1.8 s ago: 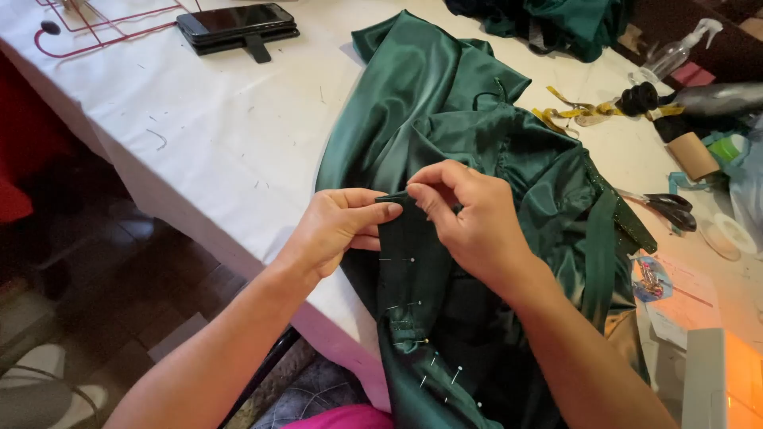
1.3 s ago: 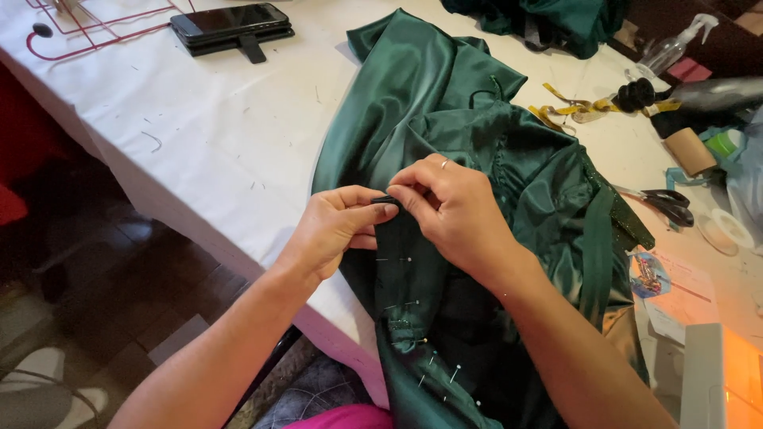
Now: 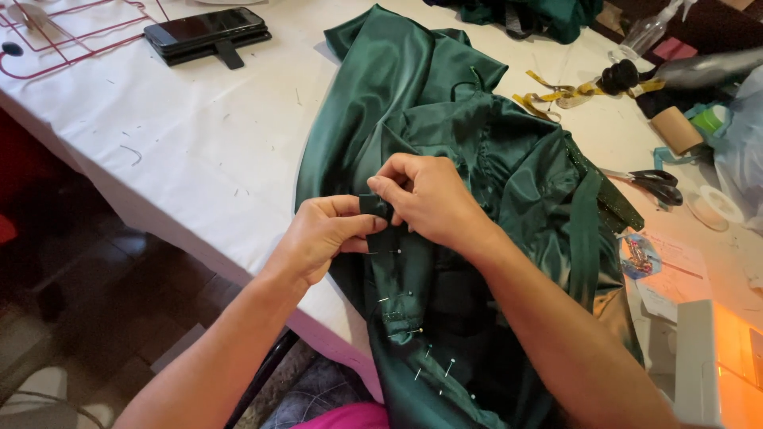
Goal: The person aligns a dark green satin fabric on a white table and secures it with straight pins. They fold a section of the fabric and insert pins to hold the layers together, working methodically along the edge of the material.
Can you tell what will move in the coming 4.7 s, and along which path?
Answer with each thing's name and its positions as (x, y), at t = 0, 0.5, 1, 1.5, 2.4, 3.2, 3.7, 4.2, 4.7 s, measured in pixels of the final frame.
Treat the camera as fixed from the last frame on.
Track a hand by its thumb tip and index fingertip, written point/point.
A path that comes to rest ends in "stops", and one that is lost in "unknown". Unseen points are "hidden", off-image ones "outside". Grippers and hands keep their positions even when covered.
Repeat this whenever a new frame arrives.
dark green satin dress: (459, 244) (456, 244) (454, 223) (476, 206) (507, 235) (510, 238) (517, 225) (518, 240) (511, 251)
green zipper: (584, 229) (584, 229) (584, 229) (584, 229) (584, 229) (584, 229) (671, 225) (704, 210) (710, 220)
left hand: (381, 222)/(380, 212) (382, 230)/(381, 213) (368, 201)/(364, 201) unknown
right hand: (375, 184)/(374, 193) (390, 168)/(378, 167) (338, 303)/(373, 284) (396, 319)/(385, 289) (647, 255)/(644, 248) (616, 301)/(600, 296) (673, 236)/(671, 209) (679, 226)/(674, 205) (667, 245)/(673, 226)

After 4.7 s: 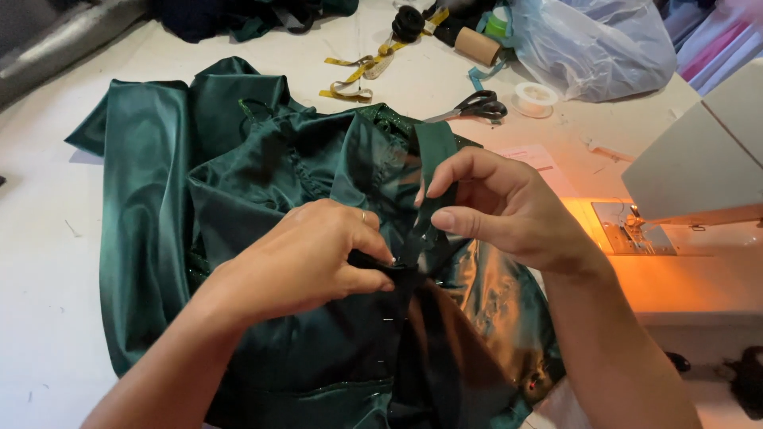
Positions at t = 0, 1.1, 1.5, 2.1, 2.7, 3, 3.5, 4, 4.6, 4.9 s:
green zipper: (439, 191) (427, 204) (426, 211) (420, 221) (415, 226) (412, 231) (407, 234) (401, 227) stops
right hand: (438, 219)/(435, 196) (425, 238)/(416, 222) (424, 240)/(407, 216) (420, 249)/(400, 220) (414, 263)/(398, 222) (414, 264)/(395, 225) (410, 266)/(393, 230) (414, 227)/(389, 222) (401, 257)/(382, 216) (402, 256)/(383, 214)

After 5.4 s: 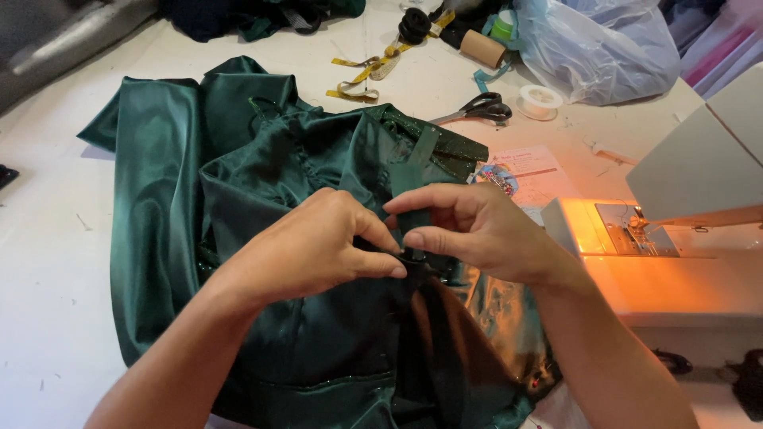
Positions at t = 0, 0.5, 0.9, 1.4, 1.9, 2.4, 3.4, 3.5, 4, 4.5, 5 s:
dark green satin dress: (328, 300) (334, 293) (331, 284) (329, 281) (326, 284) (324, 296) (325, 284) (325, 283) (321, 270) (319, 274) (317, 275)
green zipper: (414, 219) (414, 211) (412, 182) (409, 181) (413, 190) (397, 183) (403, 184) (400, 183) (393, 203) (397, 205) (392, 216)
left hand: (403, 272)/(398, 263) (401, 251)/(400, 243) (398, 230)/(403, 222) (389, 221)/(387, 211) (392, 232)/(383, 226) (404, 233)/(399, 221) (397, 242)/(389, 235) (397, 245)/(389, 236) (383, 237)/(386, 229) (382, 240)/(391, 229) (379, 266)/(380, 263)
right hand: (408, 240)/(387, 212) (424, 198)/(392, 189) (423, 222)/(404, 203) (417, 212)/(412, 218) (423, 218)/(404, 213) (426, 196)/(412, 188) (394, 222)/(392, 221) (405, 199)/(398, 198) unknown

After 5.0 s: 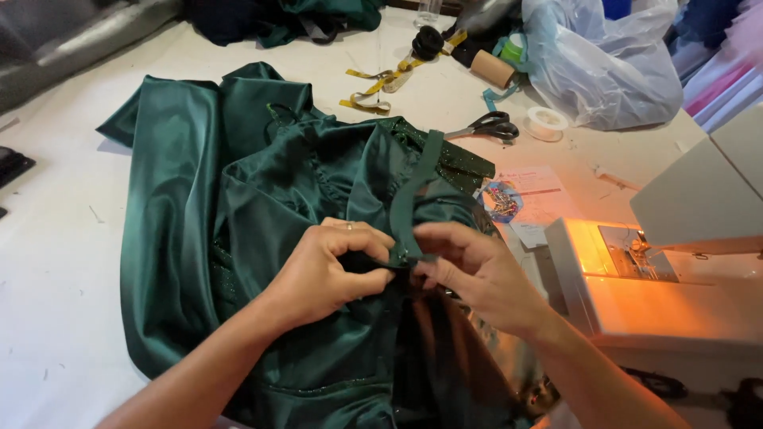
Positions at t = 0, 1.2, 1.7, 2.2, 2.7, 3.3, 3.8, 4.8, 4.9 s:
dark green satin dress: (328, 280) (324, 247) (321, 248) (316, 240) (312, 240) (312, 240) (314, 239) (305, 228) (304, 228)
green zipper: (403, 226) (423, 240) (422, 237) (410, 219) (404, 223) (404, 223) (406, 222) (401, 218) (400, 223)
left hand: (389, 275)/(390, 271) (406, 297)/(402, 296) (397, 288)/(391, 289) (386, 273)/(388, 259) (390, 279)/(390, 267) (391, 274)/(390, 264) (391, 276)/(387, 269) (397, 262)/(370, 263) (396, 262)/(369, 263)
right hand: (423, 266)/(411, 230) (423, 243)/(442, 231) (428, 258)/(418, 246) (414, 245)/(411, 246) (410, 242)/(408, 251) (411, 240)/(406, 247) (413, 241)/(409, 246) (414, 263)/(400, 234) (408, 271)/(417, 239)

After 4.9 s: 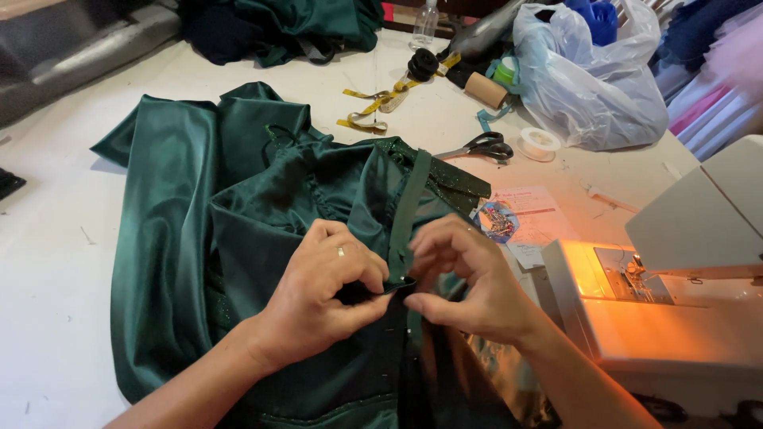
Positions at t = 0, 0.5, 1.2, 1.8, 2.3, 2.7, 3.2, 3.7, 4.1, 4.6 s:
dark green satin dress: (304, 256) (301, 259) (301, 260) (310, 267) (315, 297) (318, 293) stops
green zipper: (401, 250) (399, 253) (400, 254) (403, 255) (402, 249) (403, 254) (400, 263) (402, 261) (405, 285) (404, 291)
left hand: (398, 291)/(371, 293) (389, 282)/(391, 280) (386, 286)/(393, 279) (391, 280)/(392, 278) (389, 263)/(392, 259) (380, 257)/(384, 253) (373, 254)/(366, 257) (373, 243)/(359, 246) (369, 252)/(368, 249) (368, 259)/(368, 255)
right hand: (409, 300)/(418, 267) (403, 293)/(409, 285) (405, 289)/(410, 281) (414, 277)/(415, 278) (403, 292)/(406, 268) (394, 283)/(387, 280) (372, 321)/(369, 296) (389, 320)/(399, 291) (382, 298)/(381, 286) (382, 285)/(385, 293)

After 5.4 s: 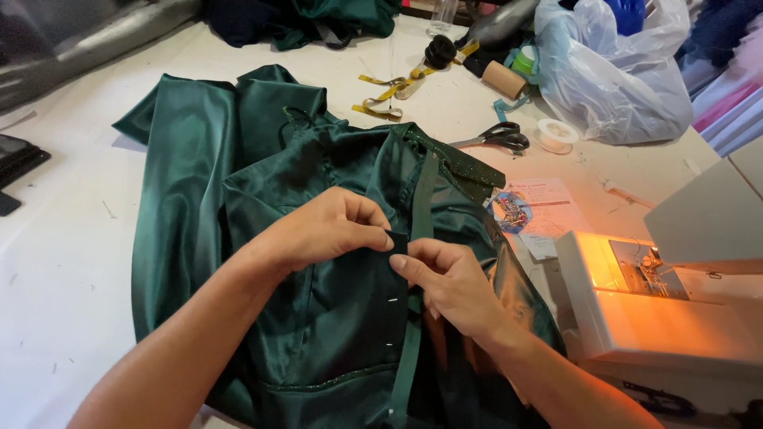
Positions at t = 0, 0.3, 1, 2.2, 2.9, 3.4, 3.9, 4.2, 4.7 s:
dark green satin dress: (334, 271) (334, 270) (334, 280) (331, 271) (326, 270) (326, 268) (319, 272) stops
straight pin: hidden hidden hidden hidden hidden hidden (421, 270) (394, 241) (386, 237)
left hand: (390, 242)/(387, 242) (391, 255)/(392, 247) (380, 282)/(391, 271) (386, 237)/(387, 236) (380, 237)/(384, 234) stops
right hand: (396, 259)/(398, 267) (396, 262)/(398, 269) (395, 284)/(396, 277) (384, 307)/(387, 282) (608, 410)/(607, 399) unknown

